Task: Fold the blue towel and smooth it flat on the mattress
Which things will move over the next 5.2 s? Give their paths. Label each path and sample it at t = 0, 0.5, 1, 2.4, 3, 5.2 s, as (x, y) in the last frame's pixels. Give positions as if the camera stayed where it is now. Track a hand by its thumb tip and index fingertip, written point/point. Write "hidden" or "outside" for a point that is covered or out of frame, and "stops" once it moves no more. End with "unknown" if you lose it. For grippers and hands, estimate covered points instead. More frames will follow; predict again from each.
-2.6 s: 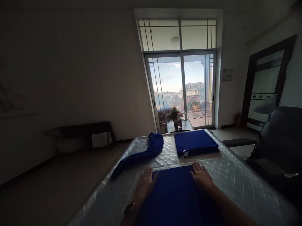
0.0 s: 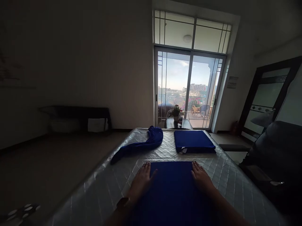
right hand: (192, 171)/(192, 163) (192, 181)/(193, 171) (193, 181)/(194, 171) (193, 190)/(194, 178) (194, 192)/(193, 179) (197, 218)/(195, 198)

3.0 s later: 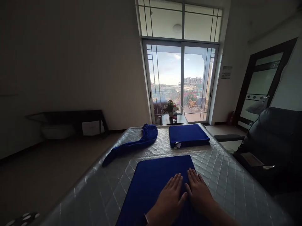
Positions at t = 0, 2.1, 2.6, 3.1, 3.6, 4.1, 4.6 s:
right hand: (186, 185)/(186, 172) (190, 209)/(188, 190) (192, 209)/(188, 192) (184, 183)/(187, 171) (184, 183)/(188, 171) (183, 183)/(187, 171) (182, 173)/(185, 164)

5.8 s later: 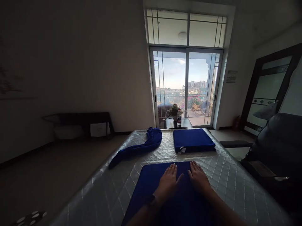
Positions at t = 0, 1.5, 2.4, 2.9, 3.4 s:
left hand: (182, 175)/(176, 166) (152, 171)/(144, 164) (163, 166)/(155, 160) (192, 175)/(188, 166) (160, 168)/(155, 162)

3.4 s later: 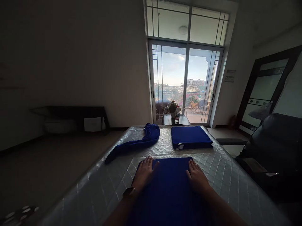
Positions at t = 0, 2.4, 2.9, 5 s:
left hand: (158, 164)/(153, 158) (191, 165)/(188, 158) (174, 165)/(169, 158) (190, 175)/(186, 166)
right hand: (186, 171)/(189, 162) (185, 167)/(184, 158) (185, 164)/(186, 157) (186, 173)/(186, 163)

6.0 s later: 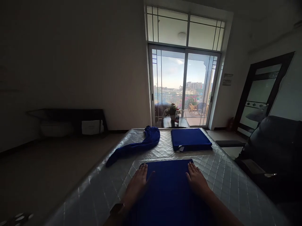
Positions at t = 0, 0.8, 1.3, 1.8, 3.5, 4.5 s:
right hand: (187, 173)/(188, 165) (186, 177)/(189, 167) (187, 182)/(189, 171) unknown

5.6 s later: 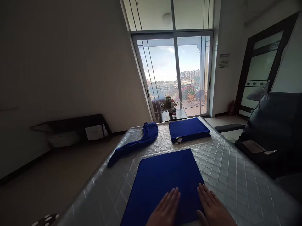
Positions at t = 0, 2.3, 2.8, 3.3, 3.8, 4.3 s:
right hand: (197, 210)/(194, 190) (187, 179)/(190, 167) (189, 180)/(187, 169) (186, 180)/(189, 167) (185, 181)/(189, 167) (182, 163)/(186, 155)

